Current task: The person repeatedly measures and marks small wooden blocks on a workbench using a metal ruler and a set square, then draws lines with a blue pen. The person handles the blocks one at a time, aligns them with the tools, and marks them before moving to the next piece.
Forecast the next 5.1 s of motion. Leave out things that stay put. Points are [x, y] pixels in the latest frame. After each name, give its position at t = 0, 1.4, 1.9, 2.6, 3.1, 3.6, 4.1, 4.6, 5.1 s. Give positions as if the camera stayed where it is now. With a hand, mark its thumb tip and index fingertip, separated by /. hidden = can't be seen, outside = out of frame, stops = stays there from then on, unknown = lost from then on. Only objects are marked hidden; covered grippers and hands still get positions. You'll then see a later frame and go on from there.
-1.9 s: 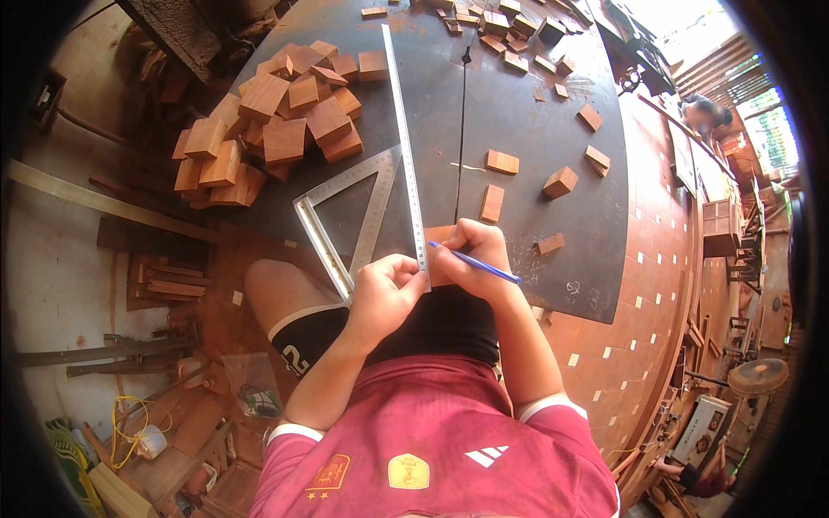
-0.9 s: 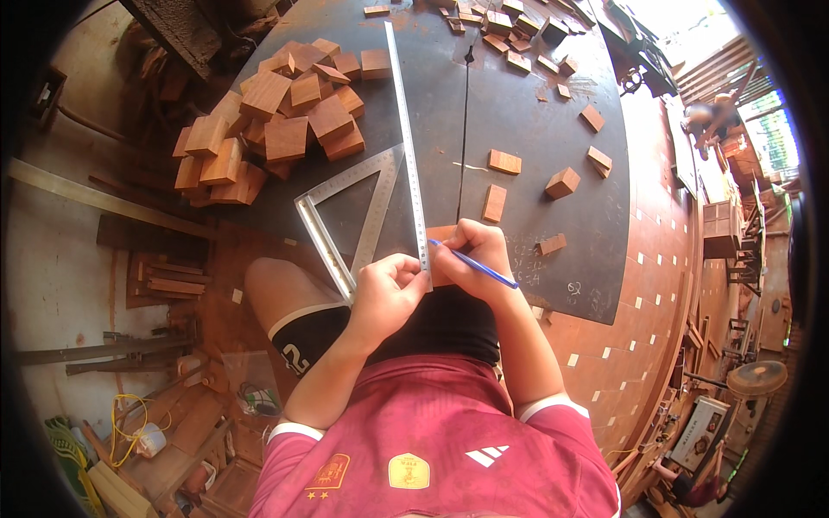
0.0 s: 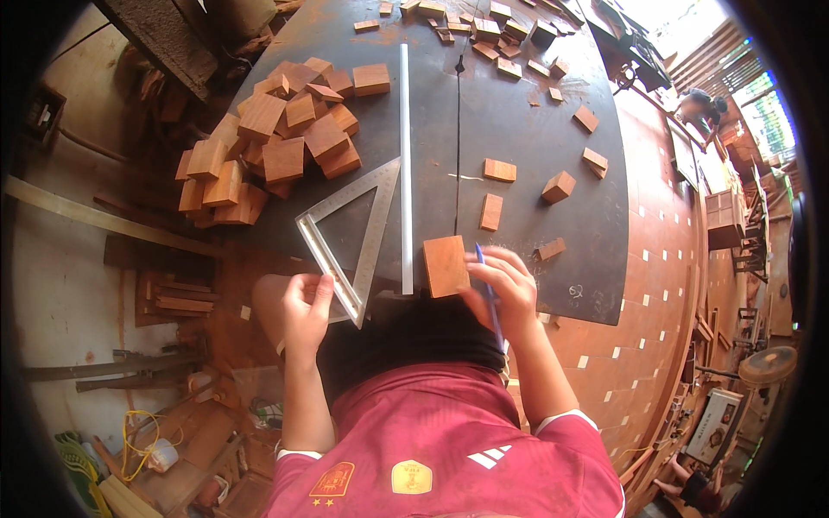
metal triangular set square: [351, 233] [402, 252] stops
blue pen: [490, 297] [508, 264] [486, 247] stops
left hand: [326, 275]/[323, 278] [415, 313]/[411, 307] [418, 312]/[414, 311] stops
right hand: [464, 282]/[470, 262] [481, 245]/[473, 232] [456, 238]/[462, 238] [451, 240]/[459, 242] stops

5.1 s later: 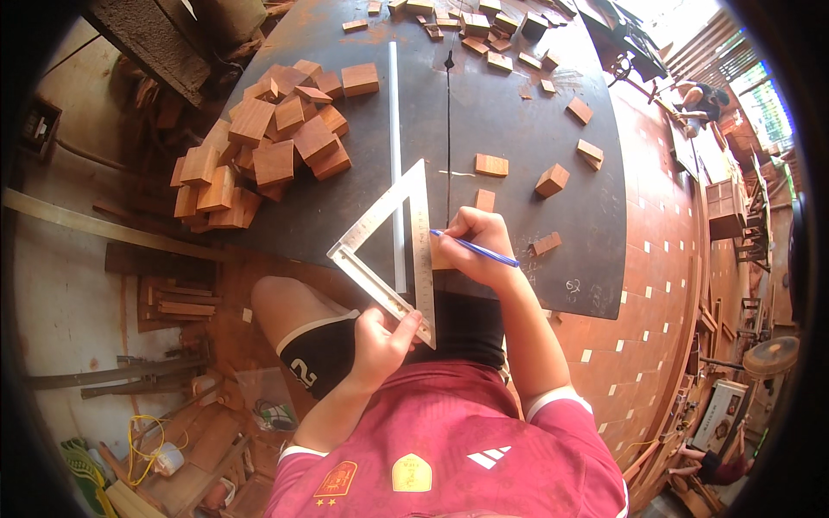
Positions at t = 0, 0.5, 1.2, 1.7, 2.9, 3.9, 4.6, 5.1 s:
metal triangular set square: [395, 251] [395, 252] [409, 252] [406, 251] [407, 254] [421, 254] [421, 256] [390, 248]
blue pen: [474, 247] [468, 302] [505, 257] [489, 249] [487, 250] [500, 253] [497, 253] [525, 323]
left hand: [414, 312]/[411, 310] [416, 312]/[411, 311] [423, 316]/[420, 312] [423, 312]/[420, 309] [430, 315]/[423, 312] [439, 314]/[432, 311] [442, 316]/[436, 314] [401, 314]/[399, 307]
right hand: [444, 238]/[457, 242] [443, 295]/[458, 294] [471, 240]/[481, 246] [458, 235]/[467, 239] [455, 237]/[466, 246] [472, 238]/[480, 242] [469, 238]/[480, 247] [494, 309]/[502, 307]

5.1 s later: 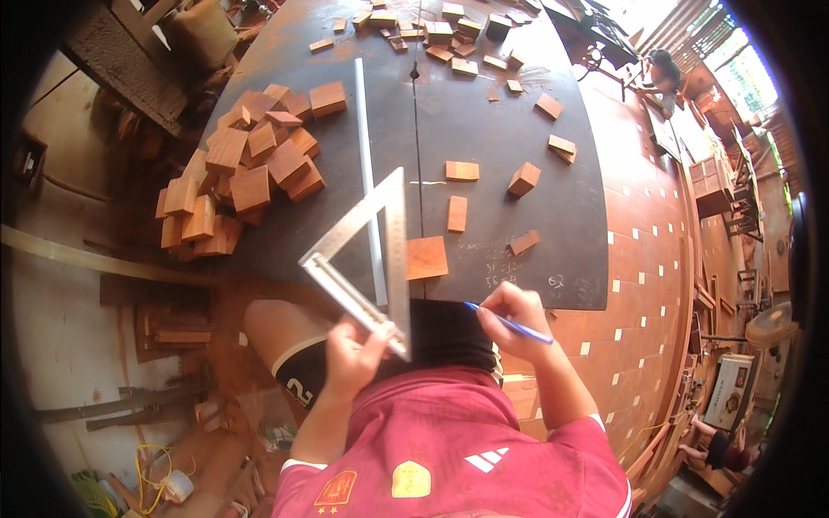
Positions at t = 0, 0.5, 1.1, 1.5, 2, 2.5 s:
metal triangular set square: [369, 262] [315, 233] stops
blue pen: [509, 322] [481, 344] [469, 328] stops
left hand: [385, 325]/[384, 319] [304, 285]/[303, 285] [305, 334]/[264, 316] [322, 350]/[278, 337] stops
right hand: [477, 312]/[485, 309] [453, 345]/[496, 310] [451, 320]/[478, 292] [453, 322]/[472, 299] [454, 320]/[470, 305] [455, 316]/[468, 306]

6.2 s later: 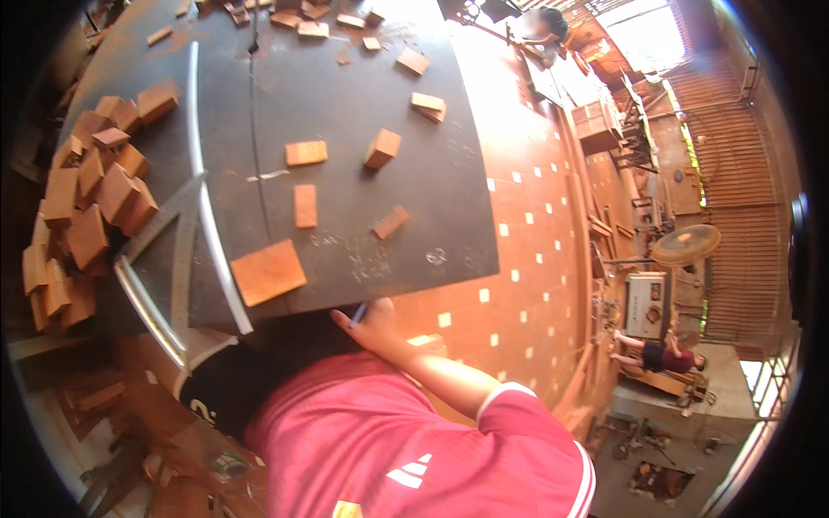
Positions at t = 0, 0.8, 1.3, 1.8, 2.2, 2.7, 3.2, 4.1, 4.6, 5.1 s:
wide reddish wooden block: [268, 272] [268, 272] [268, 272] [210, 248] [127, 273] [50, 251] [39, 184] [59, 171] hidden hidden
right hand: [335, 315]/[351, 287] [338, 312]/[351, 291] [341, 310]/[359, 283] [342, 308]/[363, 278] [342, 309]/[364, 275] [345, 307]/[366, 273] [343, 307]/[365, 272] [335, 313]/[355, 280] stops

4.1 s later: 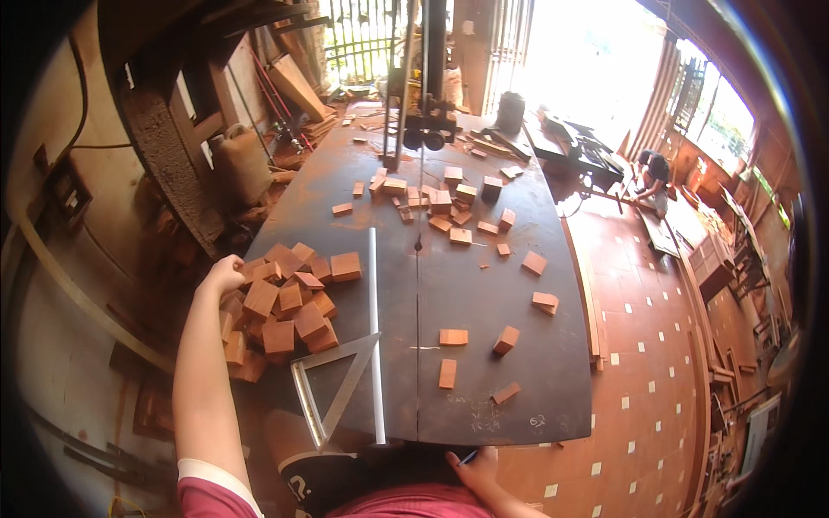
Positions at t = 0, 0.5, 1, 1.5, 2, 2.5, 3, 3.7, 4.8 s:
blue pen: [468, 457] [467, 457] [467, 459] [571, 466] [487, 193] [463, 181] [445, 173] [479, 197] [508, 292]
dark-sided wooden block: [492, 188] [492, 188] [492, 188] [492, 188] [492, 188] [492, 188] [492, 188] [495, 209] hidden
reddish wooden block: [453, 176] [453, 176] [453, 176] [453, 176] [453, 176] [453, 176] hidden hidden [491, 311]
orange wooden block: [466, 193] [466, 193] [466, 193] [466, 193] [466, 193] [466, 193] hidden hidden [490, 293]
left hand: [245, 278]/[246, 265] [253, 257]/[246, 260] [279, 246]/[270, 257] [279, 248]/[269, 257] [275, 258]/[258, 258] [274, 263]/[256, 260] [275, 264]/[257, 260] [279, 264]/[260, 260] [288, 251]/[266, 245]
right hand: [449, 456]/[474, 435] [447, 454]/[470, 433] [448, 456]/[473, 432] [572, 435]/[570, 445] [477, 190]/[484, 185] [395, 198]/[398, 190] [444, 180]/[450, 170] [487, 205]/[489, 203] [499, 307]/[505, 285]

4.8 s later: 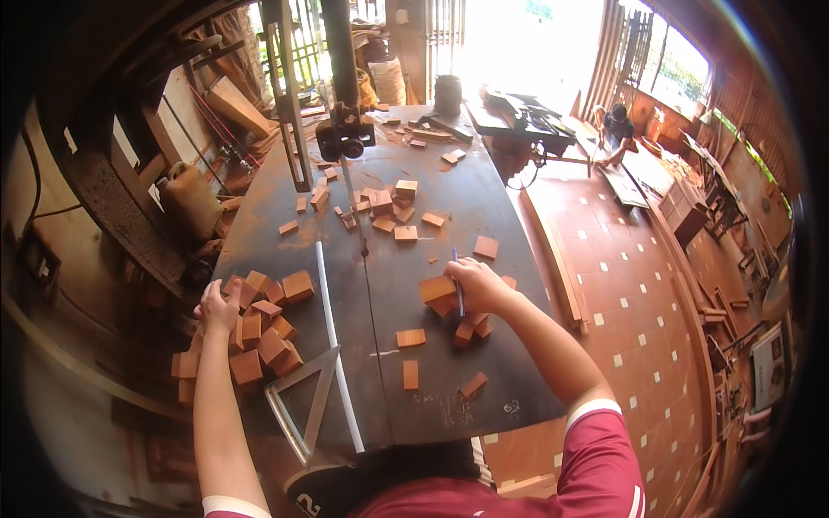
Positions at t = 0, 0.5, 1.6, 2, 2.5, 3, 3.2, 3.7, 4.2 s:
long metal ruler: [333, 347] [333, 347] [333, 347] [342, 348] [338, 349] [349, 342] [354, 339] [355, 333] [355, 326]
blue pen: [457, 282] [504, 291] [426, 416] [430, 436] [429, 432] [422, 404] [416, 412] [413, 422] [411, 425]
dark-sided wooden block: hidden [476, 284] [389, 404] [392, 423] [390, 419] [389, 397] [386, 411] [381, 422] [379, 424]
orange wooden block: [437, 287] [426, 312] stops
left hand: [238, 282]/[218, 280] [250, 440]/[221, 419] [359, 473]/[345, 464] [371, 451]/[354, 449] [360, 447]/[362, 449] [362, 440]/[368, 442] stops
right hand: [451, 298]/[453, 275] [487, 299]/[491, 275] [413, 418]/[400, 401] [412, 436]/[407, 428] [409, 431]/[405, 419] [401, 416]/[401, 388] [401, 423]/[394, 394] [397, 434]/[390, 406] [393, 438]/[389, 408]

